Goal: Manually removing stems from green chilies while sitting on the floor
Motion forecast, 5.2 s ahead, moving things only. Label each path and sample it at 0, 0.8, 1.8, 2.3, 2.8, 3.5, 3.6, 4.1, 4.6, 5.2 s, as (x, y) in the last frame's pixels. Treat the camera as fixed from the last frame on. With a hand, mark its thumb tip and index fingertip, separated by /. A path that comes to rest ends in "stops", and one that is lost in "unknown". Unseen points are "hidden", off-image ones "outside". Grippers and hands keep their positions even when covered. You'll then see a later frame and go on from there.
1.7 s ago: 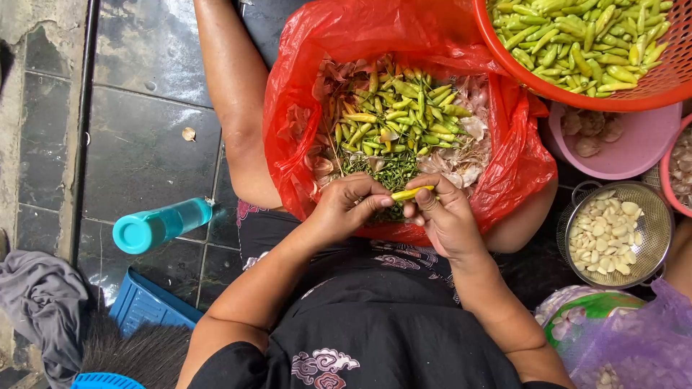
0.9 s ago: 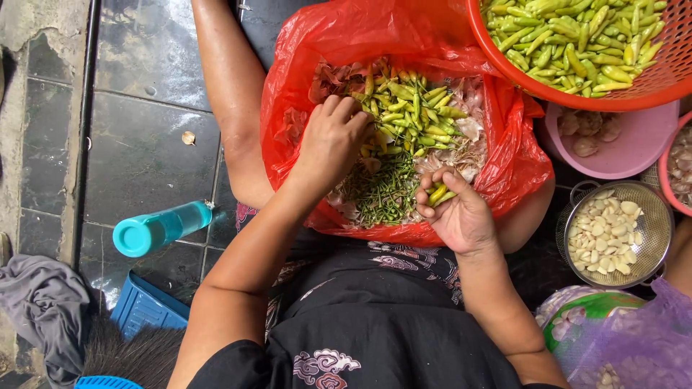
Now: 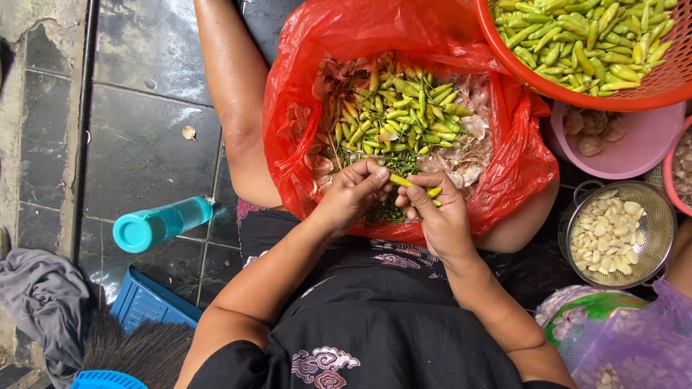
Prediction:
bunch of green chilies: (426, 192) (453, 192) (435, 193) (453, 196) (453, 200) (433, 198) (434, 198) (448, 200) (446, 196) (470, 193)
left hand: (384, 168)/(383, 178) (419, 100)/(415, 99) (401, 171)/(400, 180) (407, 164)/(407, 160) (412, 119)/(408, 117) (395, 180)/(397, 181) (397, 182)/(399, 184) (384, 158)/(387, 142) (384, 140)/(377, 136) (322, 134)/(325, 130)
right hand: (411, 187)/(411, 180) (468, 170)/(449, 175) (417, 186)/(418, 179) (462, 188)/(456, 189) (473, 169)/(455, 188) (414, 188)/(414, 183) (415, 190)/(416, 185) (464, 185)/(452, 182) (465, 174)/(443, 176) (484, 169)/(469, 173)

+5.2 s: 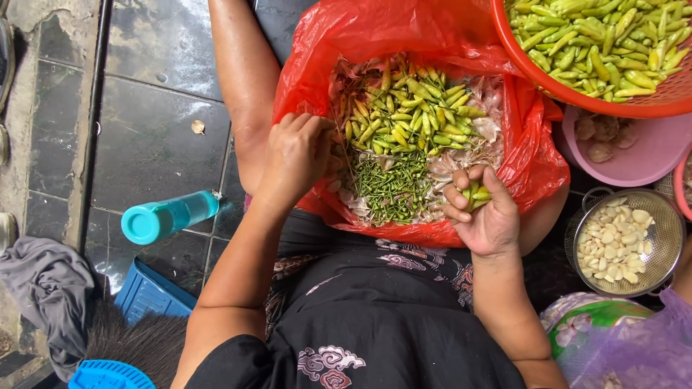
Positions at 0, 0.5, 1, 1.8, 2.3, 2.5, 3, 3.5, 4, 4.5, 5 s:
bunch of green chilies: (476, 196) (467, 197) (430, 195) (433, 207) (438, 213) (437, 214) (435, 207) (430, 212) (429, 197) (422, 208) (440, 204)
left hand: (329, 133)/(332, 129) (341, 145)/(331, 141) (370, 181)/(368, 183) (392, 204)/(392, 206) (392, 202)/(394, 203) (397, 201)/(398, 202) (392, 200)/(394, 198) (348, 148)/(349, 143) (383, 186)/(379, 186) (396, 205)/(392, 210) (376, 132)/(374, 118)
right hand: (490, 172)/(475, 175) (478, 175)/(466, 178) (408, 194)/(409, 171) (408, 200)/(406, 195) (410, 204)/(413, 200) (406, 204)/(410, 201) (410, 201)/(411, 196) (437, 195)/(427, 191) (404, 199)/(408, 180) (416, 192)/(405, 197) (459, 170)/(434, 185)

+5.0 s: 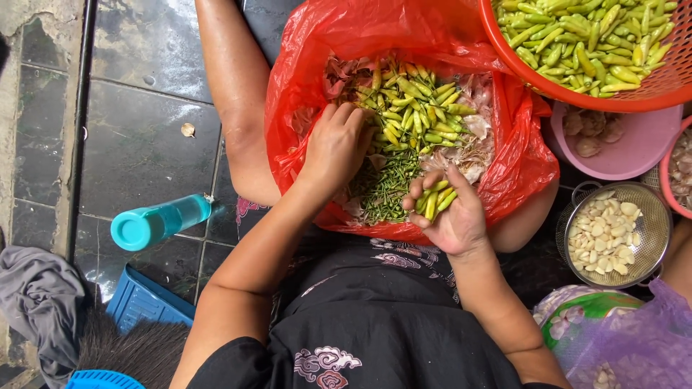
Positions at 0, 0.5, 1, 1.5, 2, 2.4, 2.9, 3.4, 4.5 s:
bunch of green chilies: (436, 201) (436, 202) (427, 200) (422, 199) (627, 25) hidden hidden hidden hidden
left hand: (371, 129)/(368, 116) (370, 141)/(372, 124) (395, 177)/(391, 181) (396, 176)/(393, 184) (385, 189)/(381, 183) (393, 195)/(390, 189) (395, 180)/(388, 178) (393, 133)/(388, 133) (405, 197)/(403, 196)
right hand: (454, 167)/(430, 182) (441, 172)/(425, 178) (415, 184)/(413, 177) (415, 187)/(407, 183) outside (559, 54)/(578, 30) (417, 184)/(419, 178) (416, 189)/(417, 179) (417, 200)/(411, 190)

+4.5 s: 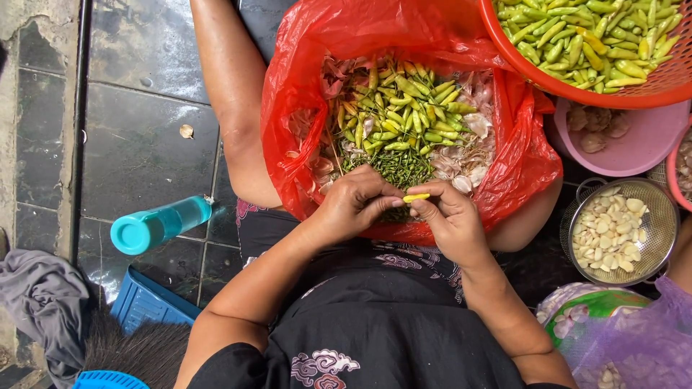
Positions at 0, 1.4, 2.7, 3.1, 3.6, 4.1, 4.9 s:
bunch of green chilies: (416, 198) (426, 195) (433, 194) (410, 189) (408, 198) (451, 195) (420, 203)
left hand: (402, 200)/(400, 199) (405, 195)/(401, 186) (373, 145)/(366, 142) (386, 196)/(385, 195) (388, 201)/(387, 202) (384, 160)/(376, 150) (395, 194)/(391, 196)
right hand: (414, 203)/(409, 192) (409, 201)/(414, 183) (437, 184)/(432, 179) (414, 189)/(409, 182) (419, 191)/(409, 190) (461, 171)/(450, 177) (397, 204)/(404, 193)

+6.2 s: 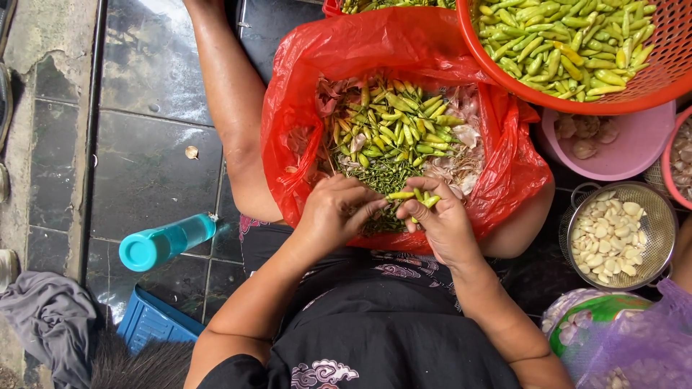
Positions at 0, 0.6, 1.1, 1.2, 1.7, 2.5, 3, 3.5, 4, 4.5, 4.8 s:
bunch of green chilies: (423, 200) (421, 211) (438, 207) (437, 208) (430, 205) (425, 208) (442, 206) (439, 204) (419, 210) (414, 215) (420, 211)
left hand: (382, 202)/(377, 203) (388, 216)/(387, 214) (359, 166)/(366, 161) (360, 159)/(361, 159) (378, 181)/(378, 170) (395, 199)/(394, 202) (378, 169)/(387, 161) (397, 144)/(392, 143) (395, 200)/(396, 203) (394, 194)/(392, 194) (391, 195)/(387, 195)
right hand: (408, 199)/(408, 183) (407, 205)/(406, 201) (447, 191)/(438, 187) (448, 190)/(438, 189) (426, 195)/(425, 187) (403, 207)/(410, 203) (454, 184)/(442, 188) (448, 186)/(438, 185) (413, 197)/(407, 196) (416, 206)/(411, 201) (401, 212)/(407, 204)

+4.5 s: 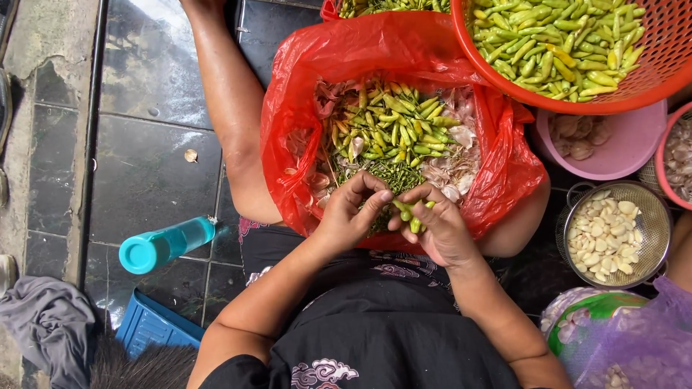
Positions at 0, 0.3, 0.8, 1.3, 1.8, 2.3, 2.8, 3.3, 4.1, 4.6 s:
bunch of green chilies: (412, 215) (418, 212) (455, 195) hidden hidden hidden hidden hidden hidden hidden
small green chili: hidden hidden hidden hidden hidden (356, 155) (393, 200) (422, 193) (410, 196) (403, 201)
left hand: (392, 194)/(390, 194) (388, 195)/(385, 196) (394, 197)/(388, 185) (377, 204)/(388, 186) (328, 146)/(326, 137) (366, 171)/(355, 145) (390, 203)/(390, 201) (391, 211)/(389, 196) (389, 194)/(384, 190) (386, 201)/(384, 203)
right hand: (413, 206)/(409, 201) (399, 212)/(404, 205) (439, 190)/(441, 183) (579, 45)/(599, 7) (440, 178)/(438, 163) (414, 195)/(410, 180) (396, 207)/(391, 194) (420, 195)/(417, 186) (401, 198)/(397, 191) (402, 199)/(395, 192)

